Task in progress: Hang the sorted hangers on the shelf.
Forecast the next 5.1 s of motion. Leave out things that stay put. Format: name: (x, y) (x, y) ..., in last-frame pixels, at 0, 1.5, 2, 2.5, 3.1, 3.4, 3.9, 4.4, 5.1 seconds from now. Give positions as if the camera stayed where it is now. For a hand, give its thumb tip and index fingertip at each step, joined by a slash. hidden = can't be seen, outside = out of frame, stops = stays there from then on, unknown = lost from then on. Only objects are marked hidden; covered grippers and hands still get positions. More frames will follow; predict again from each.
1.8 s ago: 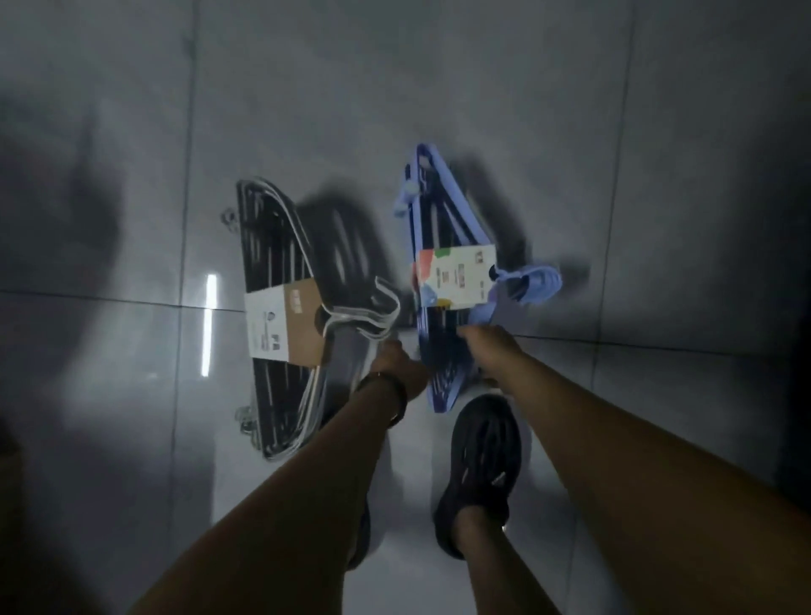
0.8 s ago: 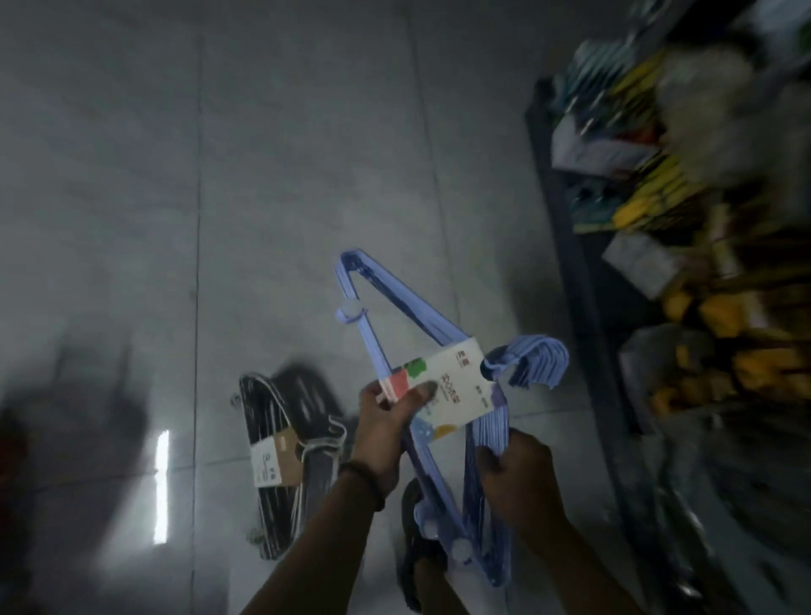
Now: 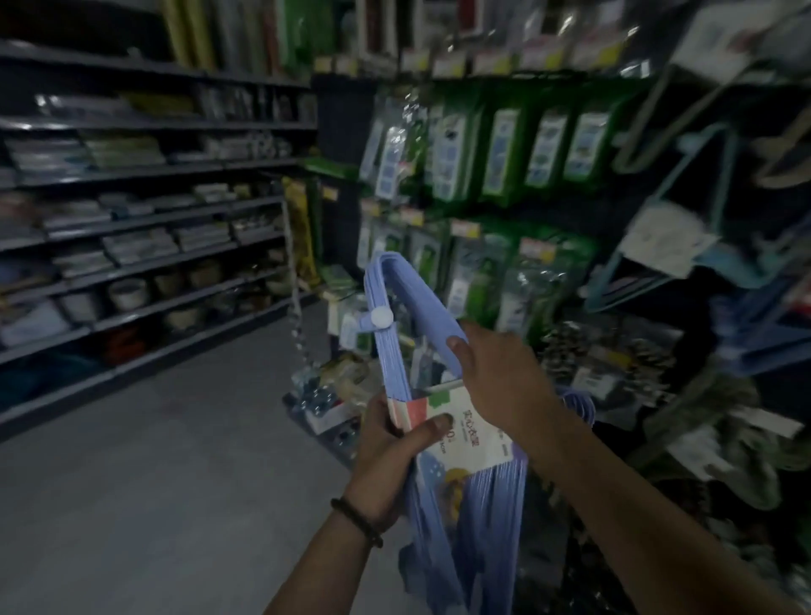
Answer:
blue hanger pack with colorful label: (459, 431) outside outside hidden hidden outside outside outside hidden
blue hanger pack with colorful label: (454, 476) outside outside outside outside outside outside outside hidden
left hand: (450, 420)/(420, 406) outside unknown
right hand: (453, 337)/(456, 329) outside unknown

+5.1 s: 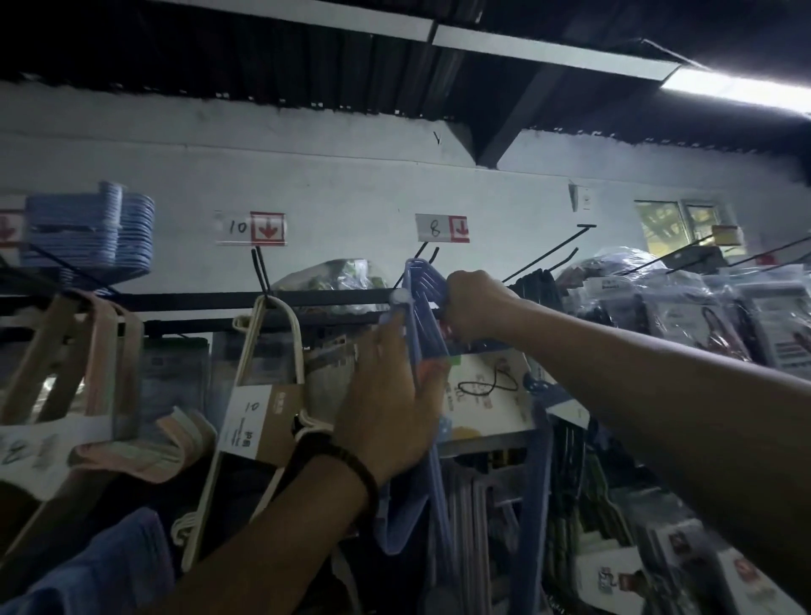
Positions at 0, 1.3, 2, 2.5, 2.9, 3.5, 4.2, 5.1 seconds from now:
blue hanger pack with colorful label: (479, 399) (462, 368) (442, 405) (423, 416) stops
left hand: (446, 355)/(417, 311) (444, 387)/(443, 323) (418, 435)/(420, 360) outside unknown
right hand: (454, 319)/(460, 315) (453, 285)/(454, 279) (459, 355)/(474, 352) outside unknown

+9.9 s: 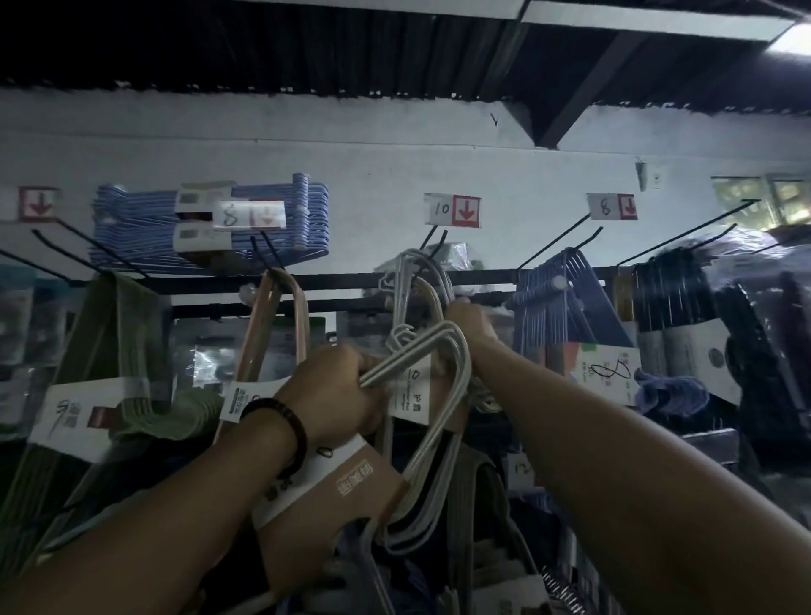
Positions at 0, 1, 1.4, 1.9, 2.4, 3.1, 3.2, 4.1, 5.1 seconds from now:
white hanger pack with brown label: (427, 391) hidden hidden (411, 356) hidden hidden hidden hidden hidden
white hanger pack with brown label: (327, 501) (453, 412) (470, 371) (491, 359) (445, 385) (435, 386) stops
left hand: (389, 385)/(380, 403) (422, 308)/(425, 335) (505, 380)/(448, 291) (501, 423)/(450, 275) (430, 412)/(425, 320) (359, 553)/(342, 531) outside unknown
right hand: (450, 324)/(455, 319) (457, 291)/(475, 309) (456, 272)/(477, 274) (478, 251)/(487, 248) (461, 297)/(466, 299) (385, 415)/(406, 419) (292, 541)/(320, 527) unknown

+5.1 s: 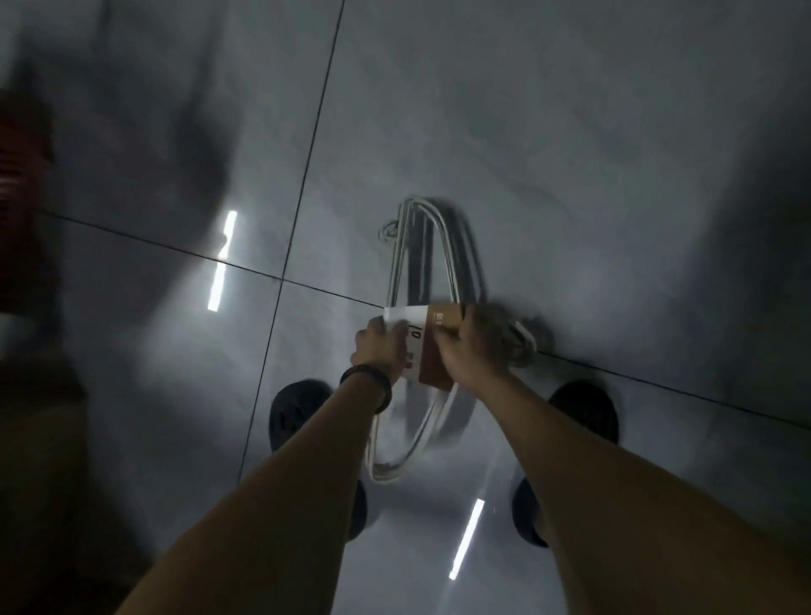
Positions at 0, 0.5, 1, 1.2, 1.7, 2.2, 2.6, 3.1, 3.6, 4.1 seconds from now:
white hanger pack with brown label: (424, 342) (781, 479) hidden hidden hidden hidden hidden hidden hidden hidden
left hand: (405, 316)/(392, 325) outside/(683, 368) unknown
right hand: (431, 321)/(458, 317) outside unknown

